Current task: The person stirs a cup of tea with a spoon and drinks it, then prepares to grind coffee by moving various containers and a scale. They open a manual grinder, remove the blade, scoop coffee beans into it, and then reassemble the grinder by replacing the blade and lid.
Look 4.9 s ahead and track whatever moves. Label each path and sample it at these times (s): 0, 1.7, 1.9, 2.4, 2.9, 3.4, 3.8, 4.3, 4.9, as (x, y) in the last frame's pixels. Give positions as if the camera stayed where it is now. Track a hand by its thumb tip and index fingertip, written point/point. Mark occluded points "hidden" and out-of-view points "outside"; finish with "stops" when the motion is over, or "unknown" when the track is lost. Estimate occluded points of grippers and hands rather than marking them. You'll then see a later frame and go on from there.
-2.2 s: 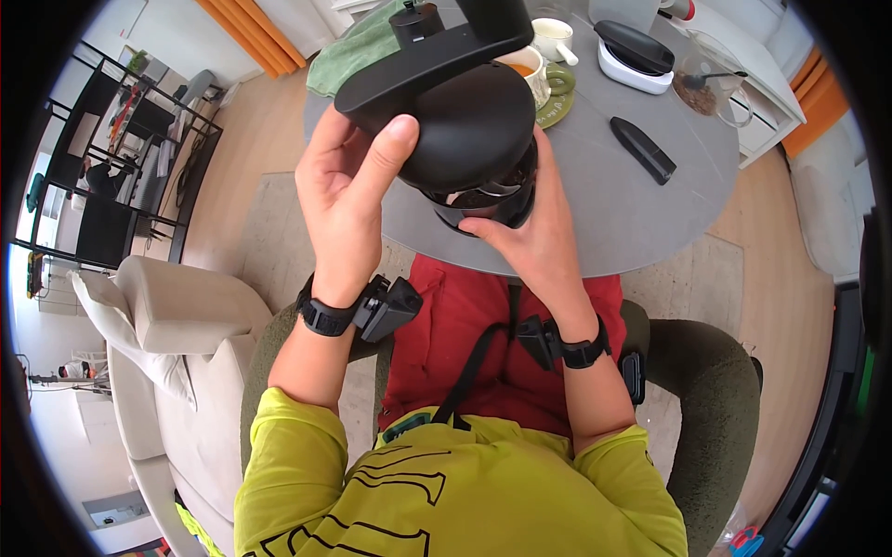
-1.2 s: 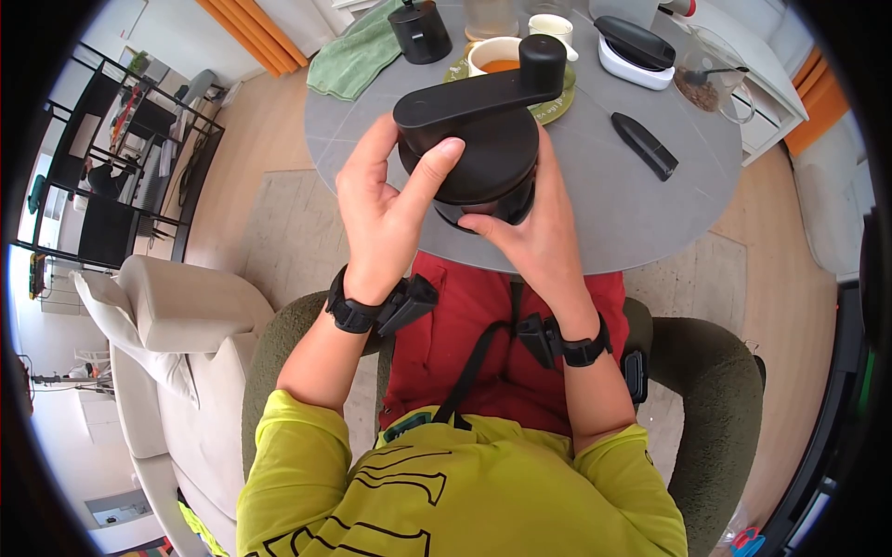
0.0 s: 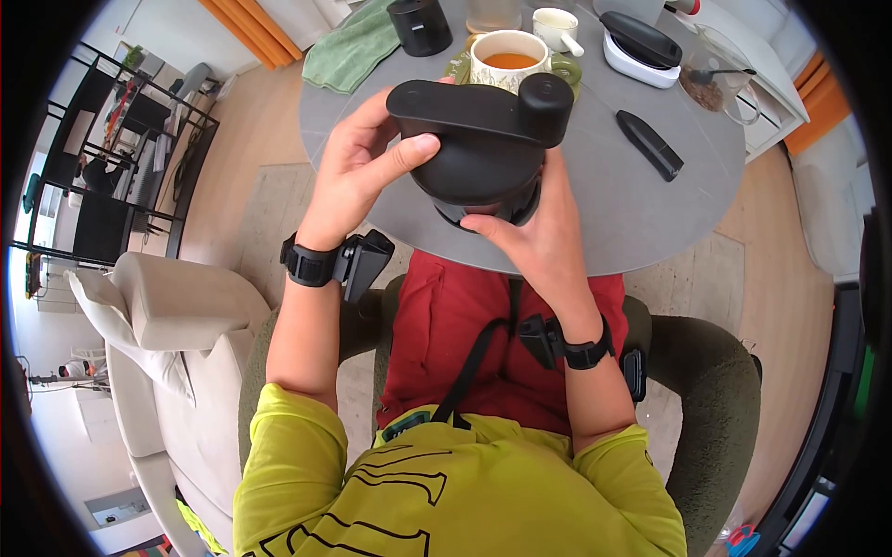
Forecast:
left hand: (435, 138)/(442, 86) (420, 116)/(425, 84) (421, 116)/(427, 84) (427, 113)/(438, 76) (425, 111)/(446, 80) (427, 120)/(431, 76) (426, 121)/(430, 81) (423, 133)/(429, 85) (435, 143)/(431, 96)

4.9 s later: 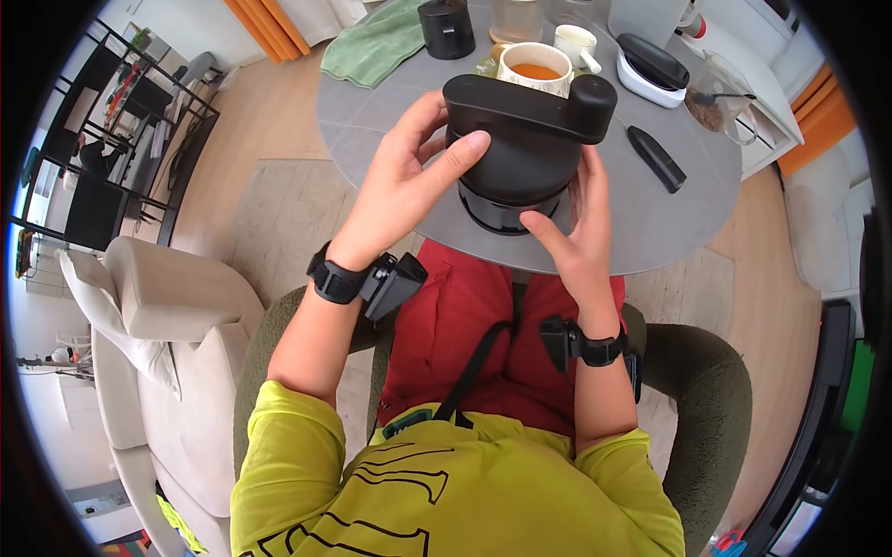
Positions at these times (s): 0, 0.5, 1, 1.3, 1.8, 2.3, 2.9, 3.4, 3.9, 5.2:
black grinder lid with crank handle: (514, 142) (510, 141) (492, 103) (513, 139) stops
left hand: (484, 137)/(479, 95) (481, 131)/(491, 96) (455, 96)/(464, 56) (488, 133)/(495, 88) (476, 133)/(488, 96) (471, 121)/(495, 84) (494, 140)/(496, 98) (505, 148)/(489, 116) (503, 146)/(487, 107) (491, 148)/(492, 110)
right hand: (512, 218)/(581, 134) (489, 225)/(559, 135) stops

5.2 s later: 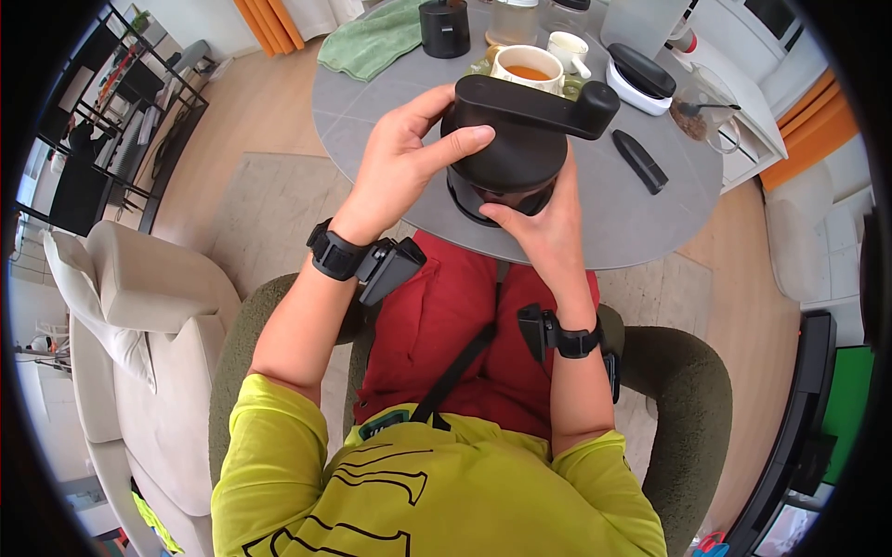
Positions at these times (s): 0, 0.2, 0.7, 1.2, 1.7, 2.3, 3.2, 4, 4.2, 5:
black grinder lid with crank handle: (506, 135) (507, 136) (506, 110) (508, 134) (510, 107) (509, 135) (508, 138) (506, 137) (506, 140) (482, 158)
left hand: (486, 136)/(489, 102) (491, 134)/(490, 102) (472, 106)/(474, 76) (475, 121)/(483, 88) (461, 94)/(469, 63) (467, 116)/(478, 83) (482, 126)/(485, 95) (504, 169)/(495, 106) (507, 172)/(495, 101) (505, 164)/(482, 94)

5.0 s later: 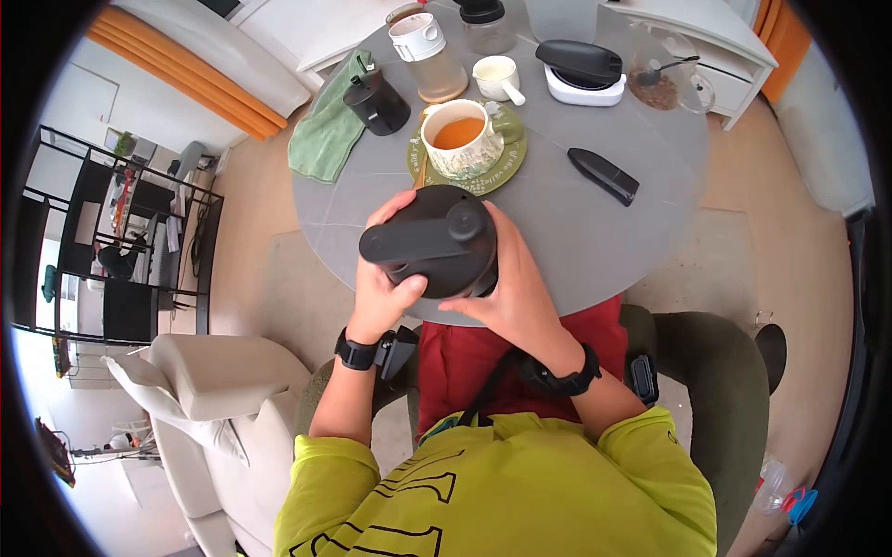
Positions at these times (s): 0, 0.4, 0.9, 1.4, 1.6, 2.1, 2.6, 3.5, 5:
black grinder lid with crank handle: (438, 242) (431, 252) (430, 251) (450, 235) (456, 234) (470, 234) (430, 254) (442, 238) (426, 246)
dark translucent grinder body: (453, 276) (471, 268) (467, 272) (462, 282) (452, 278) (439, 276) (349, 322) (412, 280) (458, 276)
left hand: (431, 277)/(406, 198) (433, 278)/(395, 200) (425, 271)/(399, 195) (384, 270)/(399, 223) (362, 264)/(366, 203) (412, 300)/(382, 211) (377, 347)/(312, 250) (392, 308)/(364, 222) (406, 248)/(400, 209)
right hand: (446, 306)/(488, 204) (449, 302)/(489, 201) (448, 303)/(487, 203) (445, 306)/(480, 217) (448, 304)/(483, 220) (472, 300)/(504, 219) unknown

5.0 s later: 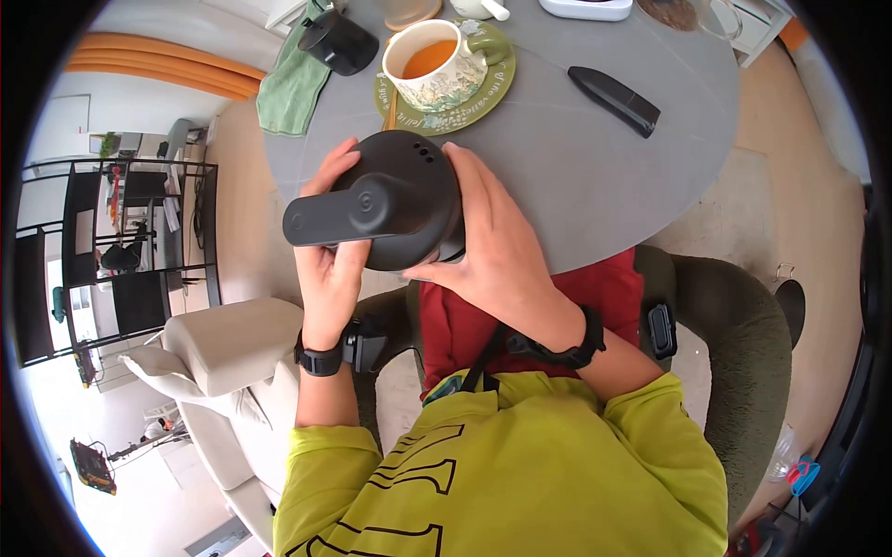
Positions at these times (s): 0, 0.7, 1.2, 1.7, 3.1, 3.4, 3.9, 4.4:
black grinder lid with crank handle: (392, 201) (387, 203) (385, 207) (375, 210) (387, 204) (385, 204) (395, 202) (378, 207)
dark translucent grinder body: (435, 234) (432, 233) (421, 245) (388, 267) (365, 258) (362, 263) (368, 262) hidden
left hand: (361, 210)/(355, 160) (346, 211)/(357, 166) (371, 226)/(360, 168) (363, 248)/(340, 171) (362, 268)/(322, 192) stops
right hand: (416, 270)/(456, 147) (416, 273)/(453, 149) (406, 256)/(349, 179) (368, 241)/(320, 142) (396, 240)/(373, 157) (402, 247)/(379, 170) (399, 234)/(378, 152) (391, 241)/(368, 166)

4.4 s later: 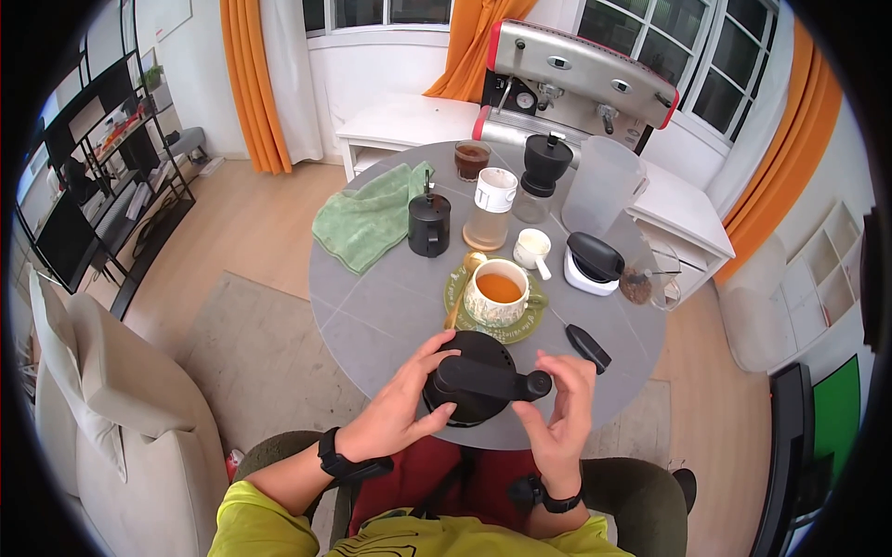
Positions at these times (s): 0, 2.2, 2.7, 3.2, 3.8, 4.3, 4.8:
right hand: (525, 398)/(535, 361) (529, 396)/(548, 360) (526, 403)/(541, 365) (538, 398)/(555, 364) (545, 398)/(563, 361) (534, 403)/(551, 364) (555, 403)/(565, 368)

